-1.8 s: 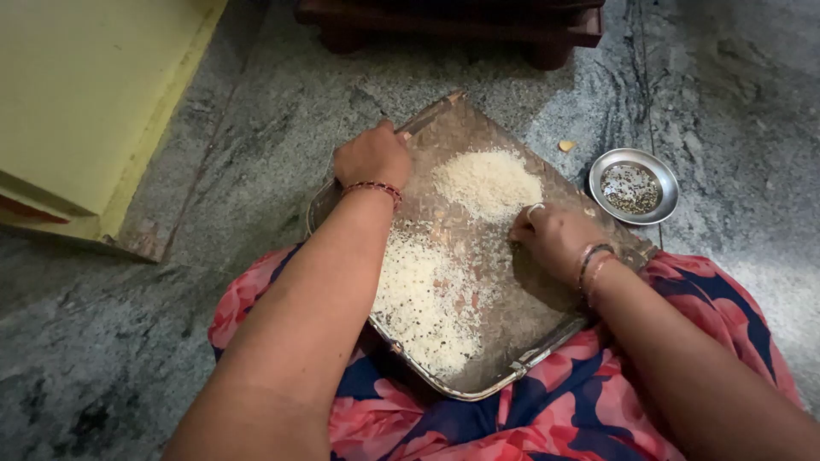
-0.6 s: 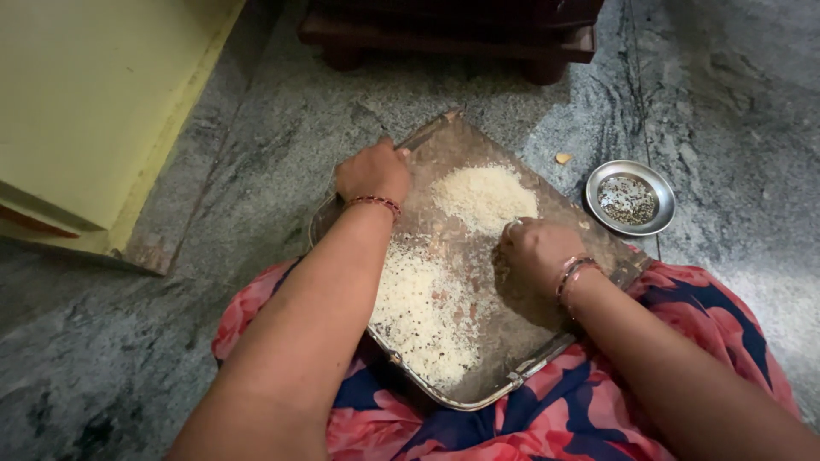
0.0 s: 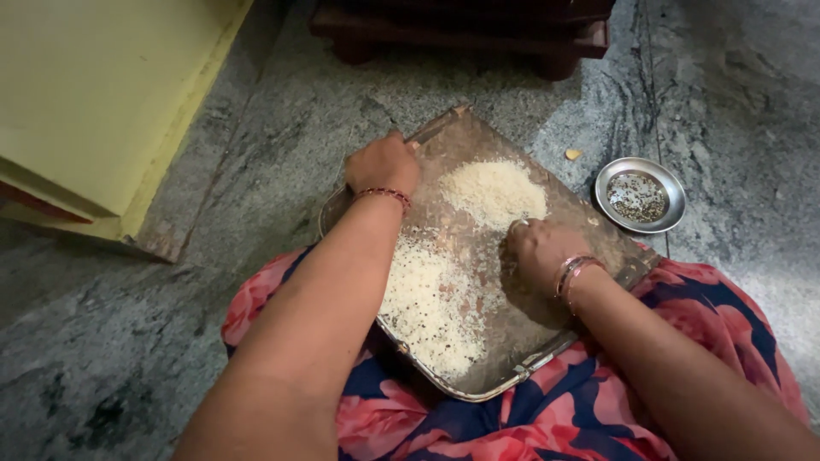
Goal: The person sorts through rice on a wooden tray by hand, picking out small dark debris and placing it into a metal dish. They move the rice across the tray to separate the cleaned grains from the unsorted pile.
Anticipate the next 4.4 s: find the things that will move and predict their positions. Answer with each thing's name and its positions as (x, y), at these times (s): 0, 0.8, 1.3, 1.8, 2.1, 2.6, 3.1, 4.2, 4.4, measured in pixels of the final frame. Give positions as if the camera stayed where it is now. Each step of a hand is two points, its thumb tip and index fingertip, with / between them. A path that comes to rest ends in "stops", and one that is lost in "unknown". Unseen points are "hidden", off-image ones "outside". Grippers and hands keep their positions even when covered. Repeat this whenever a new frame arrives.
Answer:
wooden winnowing tray: (484, 255) (483, 255) (467, 261) (474, 254) stops
right hand: (523, 253)/(524, 239) (682, 131)/(685, 144) (644, 193)/(647, 199) (659, 178)/(672, 173) (632, 169)/(630, 163) (510, 285)/(494, 280) (551, 212)/(540, 209) (526, 229)/(519, 220) (503, 241)/(483, 245)

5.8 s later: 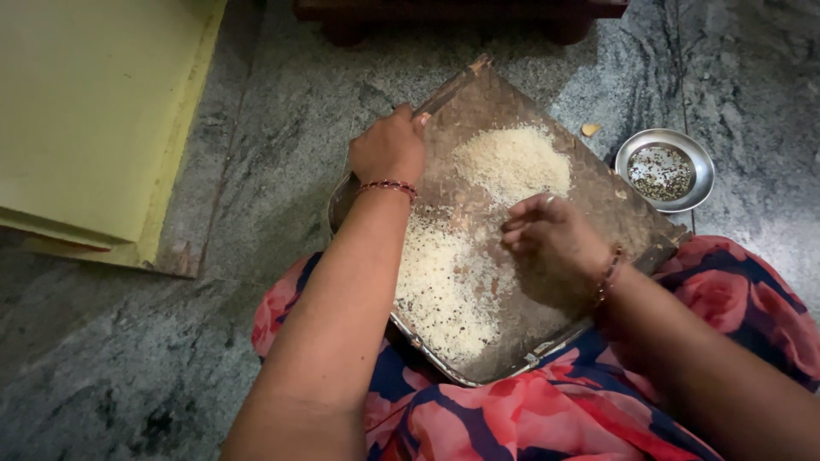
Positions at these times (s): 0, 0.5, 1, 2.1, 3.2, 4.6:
right hand: (518, 211)/(505, 219) (526, 221)/(521, 216) (499, 236)/(497, 230) (539, 215)/(542, 217) (511, 232)/(508, 225) (485, 254)/(484, 248)

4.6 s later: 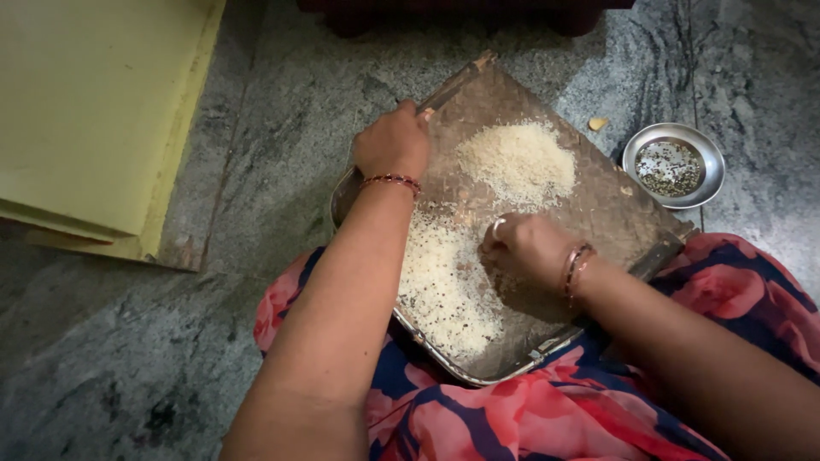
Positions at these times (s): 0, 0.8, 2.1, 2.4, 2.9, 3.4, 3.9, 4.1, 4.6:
left hand: (424, 115)/(413, 124) (426, 116)/(414, 120) (427, 134)/(408, 121) (437, 145)/(412, 120) (435, 146)/(409, 107) stops
right hand: (492, 252)/(491, 246) (499, 252)/(503, 253) (627, 168)/(628, 159) (524, 267)/(518, 259) (527, 253)/(524, 254) (507, 251)/(502, 249) (519, 246)/(518, 242) (506, 257)/(516, 252) (581, 196)/(580, 201)

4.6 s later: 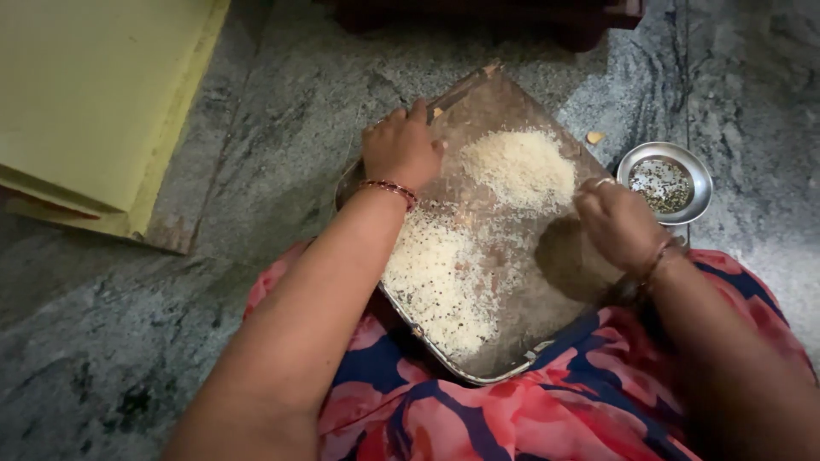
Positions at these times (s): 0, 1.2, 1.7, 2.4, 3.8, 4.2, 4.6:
right hand: (584, 202)/(582, 207) (515, 256)/(514, 251) (503, 284)/(500, 275) (500, 273)/(509, 268) (687, 170)/(691, 168) (586, 197)/(646, 117) (502, 283)/(520, 181)

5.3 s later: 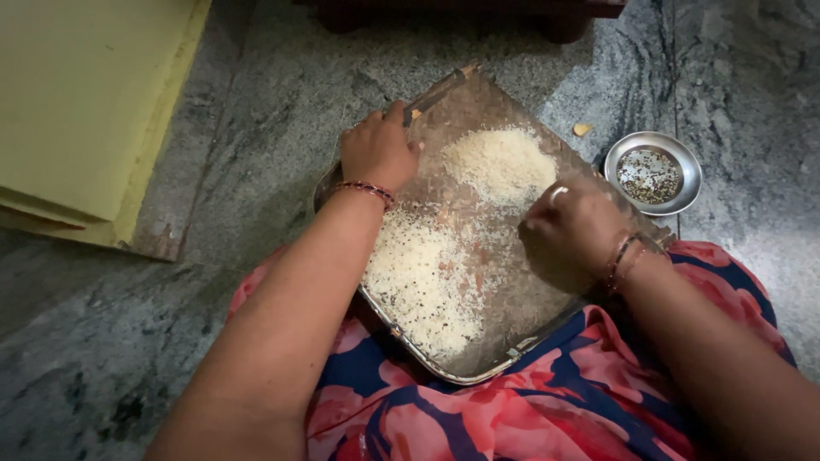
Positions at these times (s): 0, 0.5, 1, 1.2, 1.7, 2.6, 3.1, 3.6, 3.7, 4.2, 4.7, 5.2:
right hand: (534, 215)/(541, 208) (510, 245)/(508, 242) (515, 268)/(528, 258) (509, 268)/(520, 262) (500, 277)/(505, 271) (514, 258)/(526, 255) (531, 253)/(538, 266) (668, 148)/(675, 155) (674, 153)/(676, 150) (564, 219)/(550, 219) (529, 251)/(513, 211) (548, 208)/(538, 206)

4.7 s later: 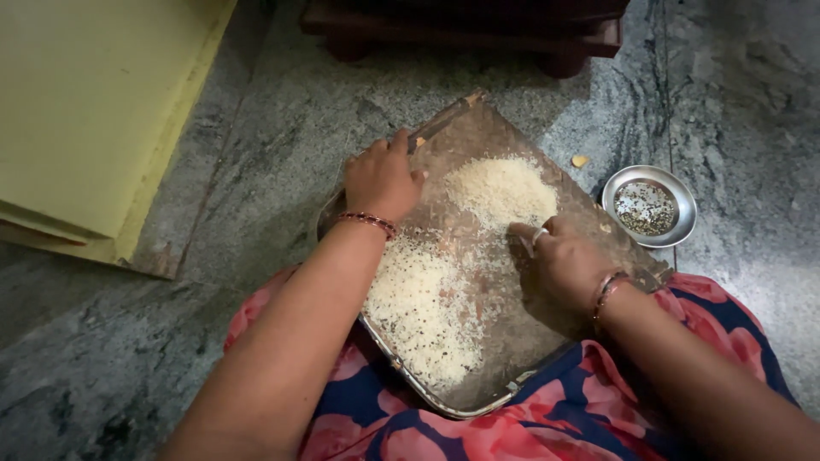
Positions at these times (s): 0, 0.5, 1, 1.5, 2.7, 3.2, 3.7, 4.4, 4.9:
right hand: (532, 273)/(517, 232) (552, 231)/(541, 228) (548, 249)/(536, 235) (540, 261)/(537, 244) (513, 228)/(523, 231) (664, 162)/(677, 167) (534, 263)/(513, 235) (508, 249)/(491, 259) (480, 246)/(463, 242)

